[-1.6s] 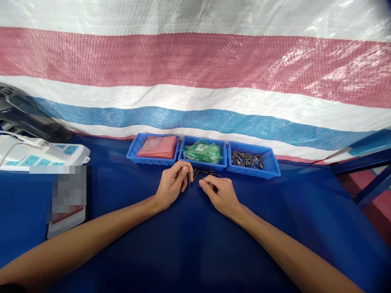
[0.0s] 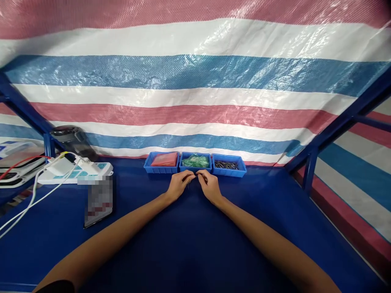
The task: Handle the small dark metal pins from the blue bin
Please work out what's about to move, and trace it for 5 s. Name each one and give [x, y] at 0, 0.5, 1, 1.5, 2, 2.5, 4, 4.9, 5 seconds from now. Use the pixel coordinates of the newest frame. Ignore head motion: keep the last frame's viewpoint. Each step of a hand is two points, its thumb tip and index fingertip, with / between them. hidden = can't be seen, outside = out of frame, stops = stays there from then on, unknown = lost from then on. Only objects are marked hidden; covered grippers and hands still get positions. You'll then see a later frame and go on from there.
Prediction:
left hand: [195, 176]/[194, 178] [193, 175]/[192, 175] [186, 169]/[187, 167] [186, 169]/[188, 168] [188, 170]/[189, 169] [194, 175]/[195, 176] [191, 175]/[194, 175] [190, 173]/[194, 172] [190, 173]/[193, 171]
right hand: [200, 175]/[195, 175] [195, 180]/[192, 184] [205, 166]/[202, 169] [206, 178]/[207, 178] [197, 177]/[196, 179] [199, 176]/[196, 174] [196, 178]/[197, 186] [199, 176]/[196, 176] [198, 177]/[195, 177]

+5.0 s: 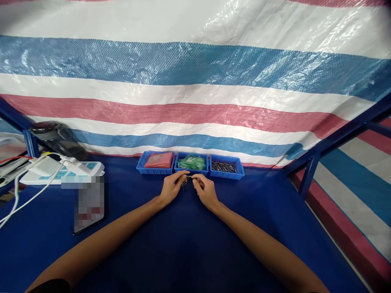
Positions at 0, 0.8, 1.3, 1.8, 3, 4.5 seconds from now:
right hand: [194, 180]/[191, 179] [194, 180]/[191, 181] [189, 179]/[188, 184] [194, 172]/[191, 175] [194, 177]/[191, 178] [190, 180]/[187, 179]

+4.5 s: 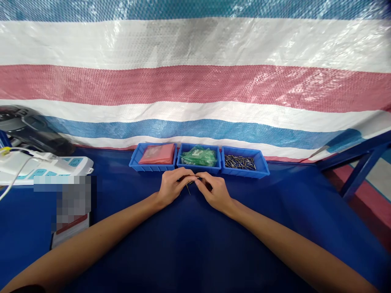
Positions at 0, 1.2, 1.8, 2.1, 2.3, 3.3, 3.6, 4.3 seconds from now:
left hand: [195, 177]/[195, 177] [187, 170]/[188, 169] [192, 175]/[195, 175] [194, 177]/[193, 174] [186, 171]/[191, 166] [181, 166]/[187, 165] [186, 167]/[191, 168] [197, 182]/[199, 178]
right hand: [197, 181]/[193, 178] [197, 179]/[202, 192] [201, 177]/[197, 178] [196, 184]/[192, 184] [211, 167]/[206, 172] [193, 192]/[190, 191] [194, 188]/[193, 189] [203, 175]/[201, 171]

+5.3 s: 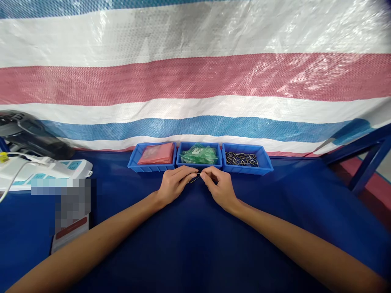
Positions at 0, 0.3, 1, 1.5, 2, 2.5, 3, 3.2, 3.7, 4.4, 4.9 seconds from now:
right hand: [202, 173]/[202, 179] [201, 174]/[202, 181] [202, 174]/[202, 181] [202, 174]/[202, 181] [200, 177]/[195, 178] [202, 176]/[198, 179] [201, 176]/[199, 182] [202, 175]/[198, 179] [202, 176]/[197, 179] [203, 173]/[199, 175] [201, 181]/[200, 188]

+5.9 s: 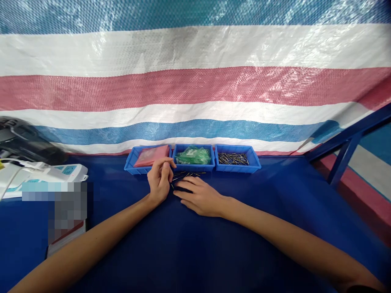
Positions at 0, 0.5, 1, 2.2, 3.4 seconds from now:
left hand: [167, 165]/[172, 160] [171, 166]/[176, 162] [177, 167]/[182, 165] [183, 169]/[186, 166] [188, 172]/[189, 171]
right hand: [181, 202]/[174, 195] [187, 197]/[182, 199] [191, 191]/[184, 194] [197, 172]/[193, 170] [206, 168]/[201, 167]

